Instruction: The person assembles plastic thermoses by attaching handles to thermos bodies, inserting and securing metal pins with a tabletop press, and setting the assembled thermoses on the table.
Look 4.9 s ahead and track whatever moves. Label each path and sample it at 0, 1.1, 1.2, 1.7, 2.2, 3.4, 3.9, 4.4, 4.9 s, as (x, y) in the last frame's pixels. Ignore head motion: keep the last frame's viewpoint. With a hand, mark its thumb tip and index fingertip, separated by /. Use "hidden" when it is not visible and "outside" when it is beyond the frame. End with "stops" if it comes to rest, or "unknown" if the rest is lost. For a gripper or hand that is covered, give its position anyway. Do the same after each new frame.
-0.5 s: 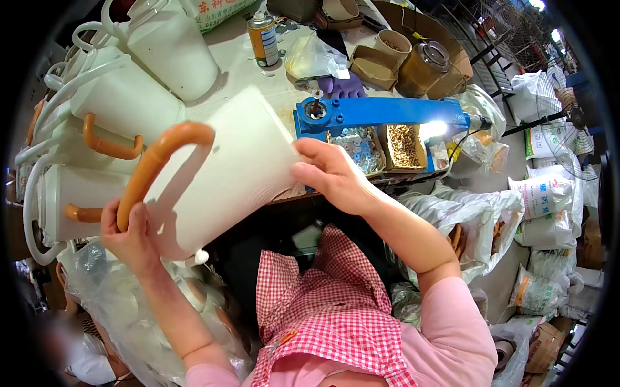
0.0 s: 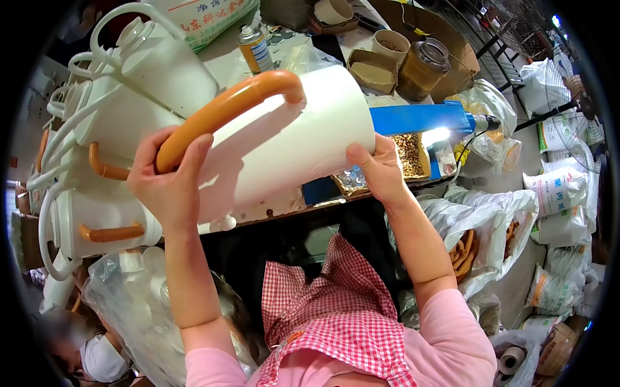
white thermos with orange handle: (276, 143) (273, 154) (274, 152) (270, 157) (273, 153) (304, 291) (362, 288) (362, 300) (362, 304)
white round thermos base cap: hidden hidden hidden hidden hidden hidden (506, 235) (413, 234) (423, 253)
left hand: (203, 133)/(181, 129) (284, 88)/(265, 95) (287, 87)/(268, 98) (301, 105)/(275, 107) (301, 112)/(274, 109) (255, 330)/(261, 296) (315, 310)/(315, 303) (324, 323)/(320, 308) (327, 336)/(325, 308)
right hand: (353, 147)/(336, 134) (343, 136)/(324, 134) (342, 136)/(324, 137) unknown

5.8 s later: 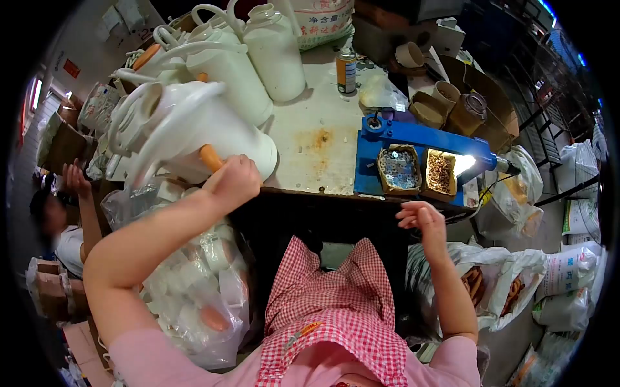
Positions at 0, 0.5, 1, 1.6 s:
white thermos with orange handle: (205, 137) (194, 109) stops
white round thermos base cap: (266, 158) (228, 139) stops
white thermos body without side handle: (276, 56) (276, 56) (279, 61) (324, 276)
left hand: (240, 181)/(237, 177) (193, 139)/(194, 138) (243, 184)/(249, 177) (307, 304)/(325, 266)
right hand: (422, 205)/(404, 205) (356, 120)/(352, 109) (278, 18)/(285, 15) (286, 227)/(283, 209)

